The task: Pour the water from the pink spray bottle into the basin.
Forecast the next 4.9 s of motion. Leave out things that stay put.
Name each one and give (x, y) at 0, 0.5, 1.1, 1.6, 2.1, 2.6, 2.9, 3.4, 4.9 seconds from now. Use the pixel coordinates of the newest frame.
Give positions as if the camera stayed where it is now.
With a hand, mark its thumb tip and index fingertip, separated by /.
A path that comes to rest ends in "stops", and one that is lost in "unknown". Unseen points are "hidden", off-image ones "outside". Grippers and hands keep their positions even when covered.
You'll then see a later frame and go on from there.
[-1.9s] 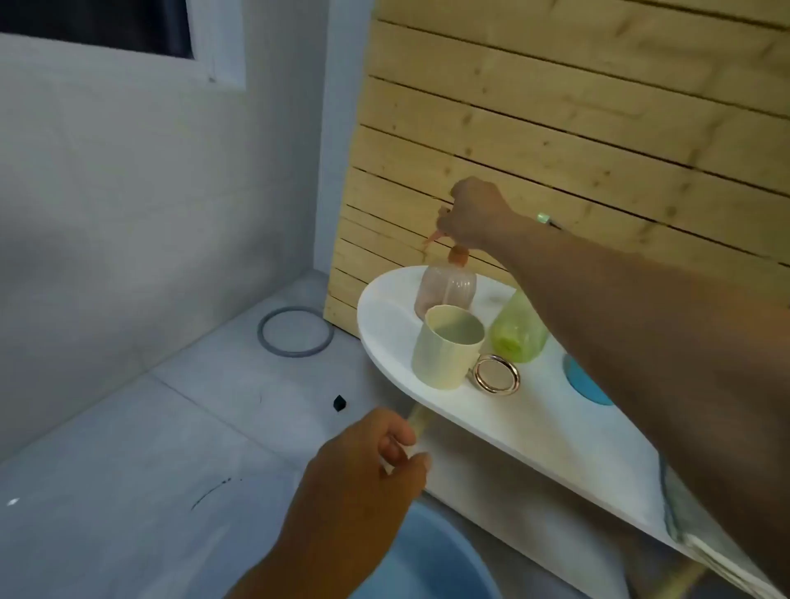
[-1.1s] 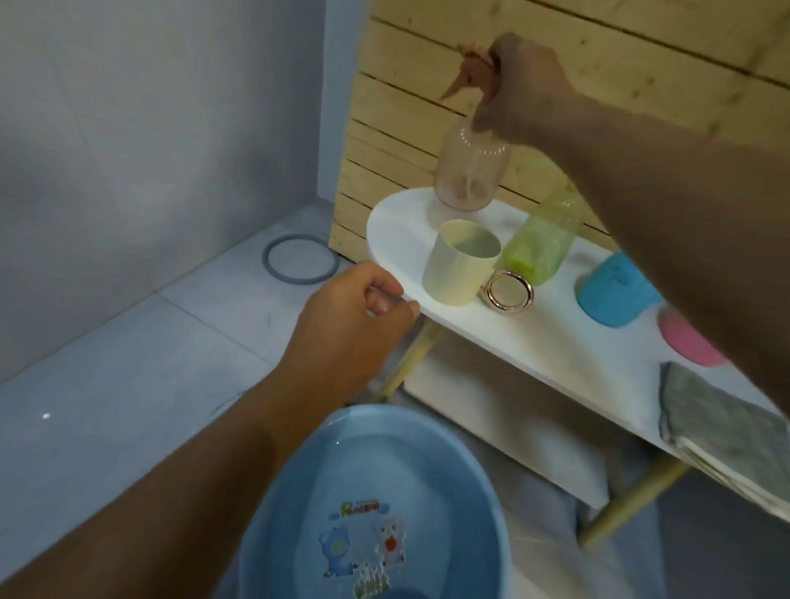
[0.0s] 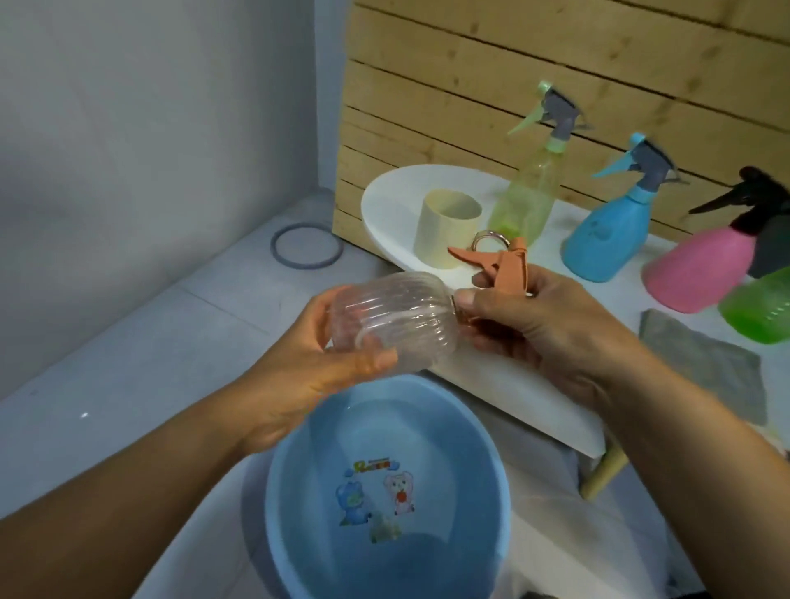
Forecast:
clear pink ribbed bottle: (394, 321) (377, 335) (416, 379) (390, 383) (390, 354) (379, 333) (375, 326) (389, 322) (375, 285)
orange spray head with tube: (504, 266) (468, 292) (519, 339) (505, 326) (533, 298) (659, 237) (697, 244) (625, 279) (581, 302)
left hand: (405, 363)/(374, 295) (369, 344)/(357, 296) (411, 446)/(393, 328) (353, 326)/(395, 377) (365, 309)/(387, 343) (338, 295)/(380, 336) (336, 292)/(377, 323) (343, 286)/(400, 320) (327, 259)/(381, 284)
right hand: (459, 300)/(472, 282) (435, 320)/(440, 315) (474, 361)/(484, 364) (470, 377)/(470, 325) (498, 350)/(496, 300) (622, 268)/(613, 248) (651, 261)/(657, 249) (588, 286)/(602, 282) (499, 216)/(491, 242)

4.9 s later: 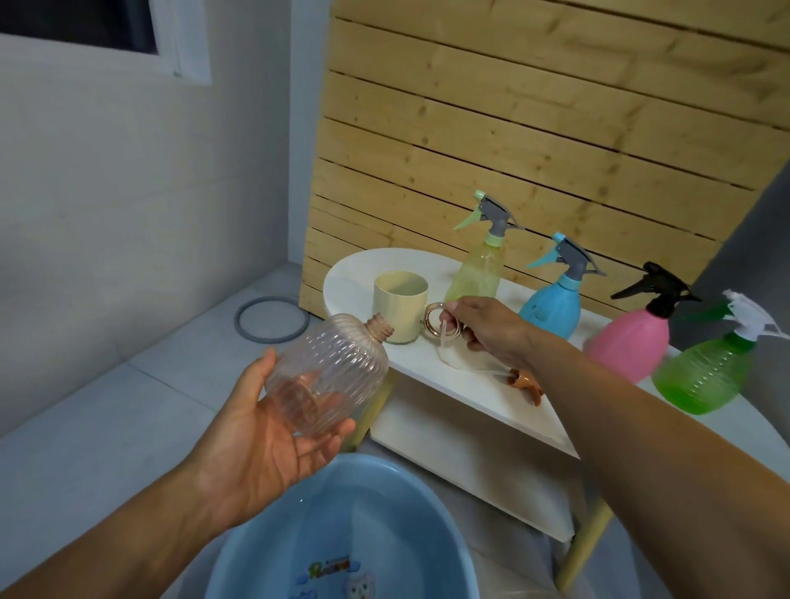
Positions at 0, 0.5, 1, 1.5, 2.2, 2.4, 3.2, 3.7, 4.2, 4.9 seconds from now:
clear pink ribbed bottle: (328, 373) (281, 373) (259, 540) (316, 565) (305, 575) (298, 586) (282, 559) (302, 517) (314, 484) (314, 470)
cream mug with ring handle: (400, 305) (412, 243) (369, 490) (380, 575) (382, 574) (373, 586) (360, 540) (387, 463) (398, 400) (375, 413)
left hand: (280, 350)/(335, 371) (223, 357)/(294, 377) (214, 525)/(261, 530) outside/(318, 578) outside/(298, 563) outside/(295, 571) outside/(272, 529) (297, 594)/(305, 461) (323, 552)/(311, 430) (322, 533)/(307, 416)
right hand: (448, 301)/(442, 325) (485, 245)/(475, 277) (421, 468)/(417, 501) (404, 555)/(424, 583) outside/(402, 576) outside/(396, 589) (397, 547)/(412, 576) (427, 442)/(458, 473) (447, 376)/(485, 417) (428, 389)/(455, 429)

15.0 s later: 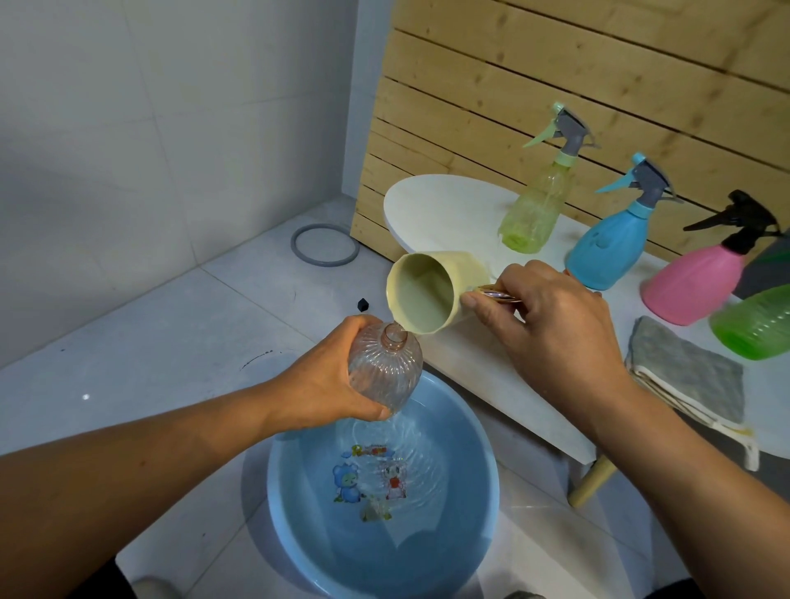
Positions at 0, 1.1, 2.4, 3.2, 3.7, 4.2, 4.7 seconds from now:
clear pink ribbed bottle: (385, 366) (387, 364) (387, 364) (378, 355) (371, 362) stops
cream mug with ring handle: (436, 291) (434, 288) (433, 275) (440, 274) (412, 366) (416, 443) (412, 446)
left hand: (393, 416)/(386, 324) (394, 415)/(385, 322) (395, 415)/(384, 322) (387, 404)/(379, 313) (376, 407)/(370, 322) (372, 414)/(368, 329) (371, 415)/(369, 328)
right hand: (470, 294)/(505, 313) (465, 295)/(506, 310) (469, 294)/(499, 302) (481, 277)/(500, 311) (436, 362)/(437, 385) (445, 449)/(438, 441) (427, 454)/(429, 450)

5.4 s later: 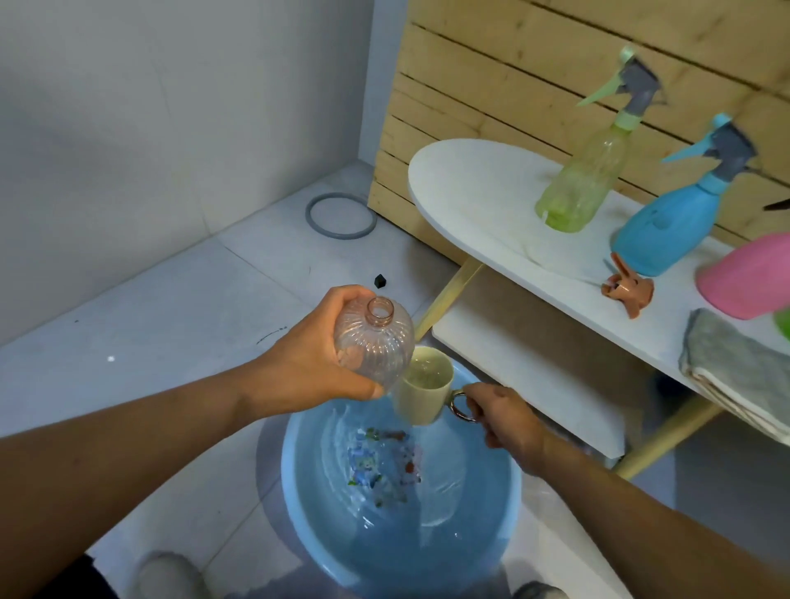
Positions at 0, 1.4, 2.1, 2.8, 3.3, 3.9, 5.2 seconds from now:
clear pink ribbed bottle: (374, 341) (392, 349) (394, 355) (393, 357) (394, 358) stops
cream mug with ring handle: (422, 385) (457, 285) stops
left hand: (382, 393)/(376, 296) (402, 407)/(392, 301) (403, 411)/(393, 306) (405, 412)/(394, 308) (403, 415)/(394, 310) (405, 418)/(396, 312) (407, 420)/(399, 315)
right hand: (466, 393)/(484, 409) (517, 275)/(557, 322) (511, 281)/(561, 327) (512, 282)/(565, 327) (512, 285)/(565, 328) (507, 286)/(563, 328) (509, 289)/(550, 323)

